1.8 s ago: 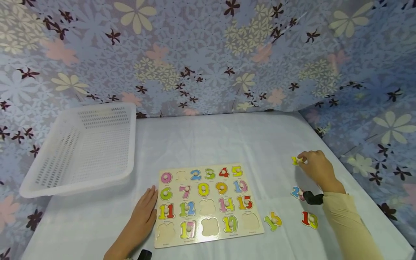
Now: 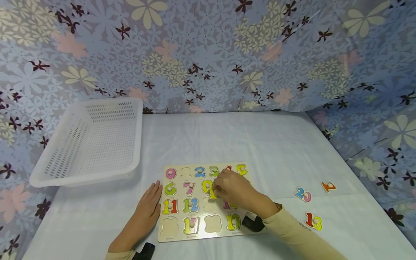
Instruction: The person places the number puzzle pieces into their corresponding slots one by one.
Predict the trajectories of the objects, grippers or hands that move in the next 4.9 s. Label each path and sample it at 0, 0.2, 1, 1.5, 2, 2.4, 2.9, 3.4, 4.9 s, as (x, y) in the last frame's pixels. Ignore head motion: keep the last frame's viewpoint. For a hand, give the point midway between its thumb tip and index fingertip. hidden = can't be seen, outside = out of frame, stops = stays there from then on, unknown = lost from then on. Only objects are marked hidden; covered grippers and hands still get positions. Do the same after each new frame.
yellow-green number 13 piece: (213, 192) (209, 202) stops
blue-pink number 20 piece: (303, 194) (303, 194) (303, 194) (303, 194) (303, 191) (304, 193) (302, 193) (268, 211) (253, 220)
right hand: (220, 190) (217, 198) (214, 201) (256, 181) (300, 191) (304, 193) (303, 193) (270, 209) (263, 209)

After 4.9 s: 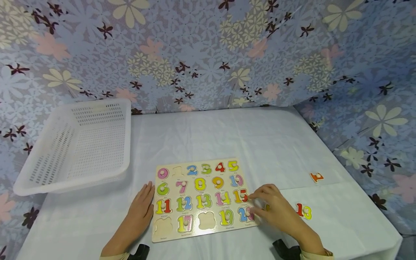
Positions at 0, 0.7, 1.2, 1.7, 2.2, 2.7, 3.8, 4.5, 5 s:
orange-red number 1 piece: (317, 177) (316, 176) (314, 179) (274, 166) (193, 163) (176, 172) stops
right hand: (255, 203) (318, 174) (321, 176) (278, 162) (198, 158) (180, 168) (202, 166) (282, 192) (307, 207)

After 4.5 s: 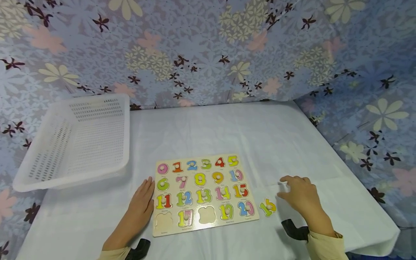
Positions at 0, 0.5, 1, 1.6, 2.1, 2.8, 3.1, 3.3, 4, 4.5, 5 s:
red-yellow number 18 piece: (302, 205) (302, 204) (301, 203) (234, 199) (206, 213) stops
green-orange number 16 piece: (268, 207) (268, 207) (268, 207) (268, 207) (268, 207) (268, 207) (267, 208) (266, 208) (266, 203) (232, 192) hidden
right hand: (282, 187) (307, 202) (307, 201) (241, 198) (214, 210) (214, 209) (250, 198) (267, 202) (270, 202) (236, 190) unknown

